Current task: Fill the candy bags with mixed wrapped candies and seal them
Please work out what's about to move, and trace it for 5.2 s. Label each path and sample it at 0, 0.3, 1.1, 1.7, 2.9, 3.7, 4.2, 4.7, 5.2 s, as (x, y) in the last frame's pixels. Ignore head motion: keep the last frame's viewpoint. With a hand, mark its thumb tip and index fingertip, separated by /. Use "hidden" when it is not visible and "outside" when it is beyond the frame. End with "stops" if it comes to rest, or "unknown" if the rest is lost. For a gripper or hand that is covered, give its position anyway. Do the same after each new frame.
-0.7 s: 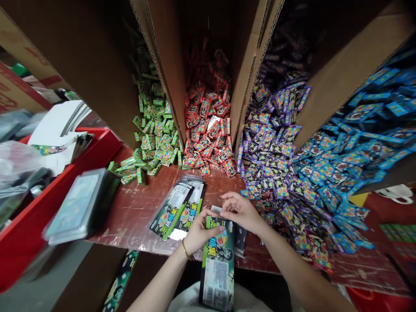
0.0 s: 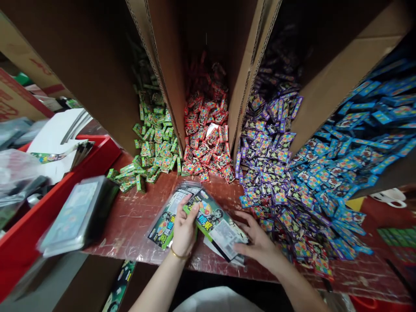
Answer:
green and black printed candy bag: (214, 225) (227, 261) (234, 268) (235, 275) (242, 276) (242, 280) (246, 274) outside hidden
left hand: (200, 206)/(192, 197) (239, 248)/(232, 221) (228, 239)/(215, 223) (227, 232)/(225, 231) (239, 228)/(242, 234) (251, 245)/(242, 234) (250, 237)/(238, 227) (256, 214)/(242, 186) (230, 219)/(221, 201)
right hand: (238, 235)/(238, 210) (250, 226)/(258, 193) (240, 223)/(248, 211) (247, 238)/(254, 224) (256, 235)/(257, 215) (246, 230)/(250, 234) (248, 230)/(241, 225) outside unknown

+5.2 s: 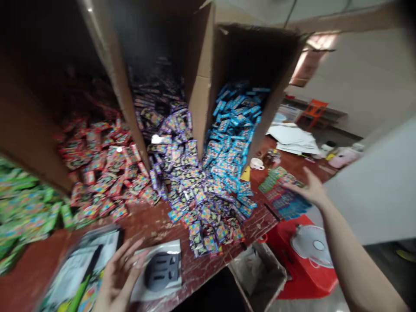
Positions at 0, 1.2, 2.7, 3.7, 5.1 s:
green and black printed candy bag: hidden outside outside (127, 266) outside
left hand: (140, 259)/(132, 240) outside (123, 282)/(125, 296) (120, 252)/(118, 251) outside

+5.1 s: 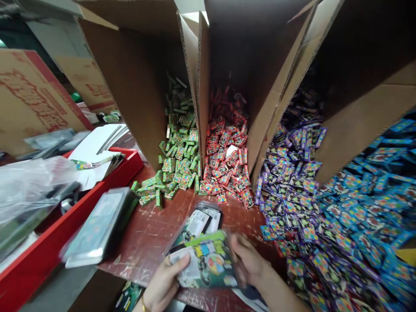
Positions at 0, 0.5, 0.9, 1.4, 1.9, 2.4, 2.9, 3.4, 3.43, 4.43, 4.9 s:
green and black printed candy bag: (205, 262) (159, 238) (221, 232) (243, 240) (249, 253) (232, 242) (207, 236) (237, 241) (237, 241) (251, 256) (253, 261)
green wrapped candy: hidden (205, 192) (283, 222) (289, 222) (293, 259) hidden hidden hidden hidden hidden hidden
red wrapped candy: hidden hidden hidden hidden hidden hidden (254, 206) (277, 246) (277, 246) (293, 256) (292, 251)
left hand: (191, 256)/(197, 249) (155, 241)/(153, 238) (217, 235)/(214, 231) (237, 242)/(233, 239) (239, 249)/(236, 252) (224, 240)/(222, 236) (202, 237)/(200, 233) (228, 237)/(226, 238) (228, 237)/(226, 238) (223, 237)/(226, 244) (266, 241)/(259, 247)
right hand: (228, 226)/(223, 243) (205, 192)/(206, 181) (288, 226)/(300, 226) (298, 232)/(301, 213) (289, 248)/(288, 242) (260, 236)/(263, 243) (252, 202)/(255, 193) (269, 224)/(269, 228) (269, 224)/(269, 229) (278, 230)/(277, 230) (275, 230)/(274, 231)

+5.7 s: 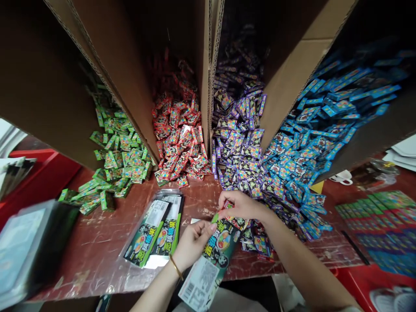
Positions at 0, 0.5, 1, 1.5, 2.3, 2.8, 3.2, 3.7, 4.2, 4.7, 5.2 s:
green and black printed candy bag: (209, 263) (201, 257) (196, 260) (203, 252) (202, 265) (204, 269) (204, 269) (205, 256) (206, 268) (204, 272) (206, 272)
red wrapped candy: (229, 211) (204, 213) hidden hidden hidden hidden hidden hidden hidden hidden hidden
purple wrapped candy: hidden hidden hidden (273, 175) (227, 201) (209, 215) (208, 228) hidden hidden hidden hidden
blue wrapped candy: hidden hidden hidden hidden hidden hidden hidden (271, 165) (218, 202) (209, 219) (210, 218)
left hand: (217, 226)/(217, 237) (198, 224)/(199, 232) (187, 232)/(184, 237) (202, 223)/(201, 222) (199, 229)/(201, 227) (202, 236)/(205, 233) (202, 234)/(206, 232) (203, 229)/(204, 227) (204, 232)/(206, 234) (201, 235)/(205, 233) (202, 237)/(207, 231)
right hand: (218, 218)/(221, 210) (210, 220)/(208, 213) (205, 167)/(215, 156) (269, 171)/(270, 172) (233, 203)/(235, 196) (213, 218)/(210, 207) (208, 232)/(207, 231) (274, 167)/(273, 162) (224, 203)/(224, 192) (214, 220)/(212, 207) (217, 218)/(213, 210)

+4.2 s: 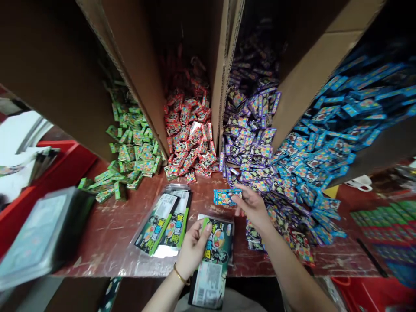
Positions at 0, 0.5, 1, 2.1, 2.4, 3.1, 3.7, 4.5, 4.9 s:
green and black printed candy bag: (213, 261) (205, 266) (204, 265) (201, 266) (200, 271) (200, 282) (201, 283) (162, 233) (158, 243)
blue wrapped candy: (226, 198) (216, 214) (218, 213) (214, 220) hidden hidden hidden hidden hidden
dark gray slotted plastic disc: hidden hidden hidden hidden hidden hidden hidden (214, 243) (229, 242)
left hand: (211, 226)/(213, 228) (208, 229)/(212, 227) (210, 230)/(214, 226) (206, 230)/(205, 217) (205, 234)/(204, 221) (203, 236)/(202, 237) (205, 223)/(210, 228) (164, 194)/(161, 195) (213, 244)/(218, 216)
right hand: (233, 199)/(233, 189) (222, 215)/(221, 202) (225, 214)/(221, 206) (215, 222)/(210, 214) (211, 228)/(205, 224) (208, 238)/(208, 237) (218, 228)/(216, 227) (216, 254)/(213, 231) (229, 249)/(228, 227)

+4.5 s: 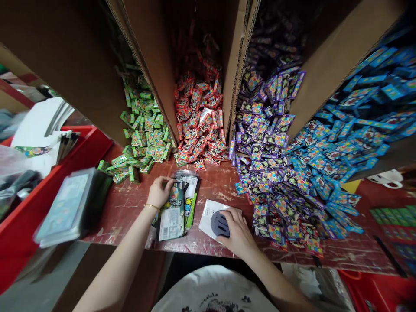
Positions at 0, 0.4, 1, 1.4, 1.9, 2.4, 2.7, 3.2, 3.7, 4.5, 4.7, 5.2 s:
dark gray slotted plastic disc: (221, 224) (236, 224) (230, 236) (230, 236) (230, 236) (230, 236) (230, 236) hidden hidden (231, 236) (225, 232) (229, 255)
white label sheet: (218, 221) (218, 223) (217, 190) (221, 195) (231, 201) (239, 213) (229, 212) (229, 220) (230, 217) (205, 214) (209, 207) (218, 209)
left hand: (173, 178)/(170, 178) (219, 226)/(225, 201) (209, 185)/(205, 184) (213, 194)/(212, 185) (231, 201)/(233, 185) (217, 216)/(225, 187) (221, 192)/(218, 193) (212, 186)/(202, 202) (212, 184)/(207, 197) (199, 194)/(196, 196) (201, 191)/(196, 195) (213, 193)/(207, 196)
right hand: (222, 236)/(219, 215) (235, 232)/(235, 213) (233, 207)/(239, 193) (237, 183)/(230, 188) (230, 192)/(227, 191) (251, 184)/(257, 194) (245, 187)/(254, 186) (243, 185)/(242, 194) (248, 185)/(249, 195) (230, 227)/(229, 218) (226, 246)/(221, 231) (240, 267)/(232, 256)

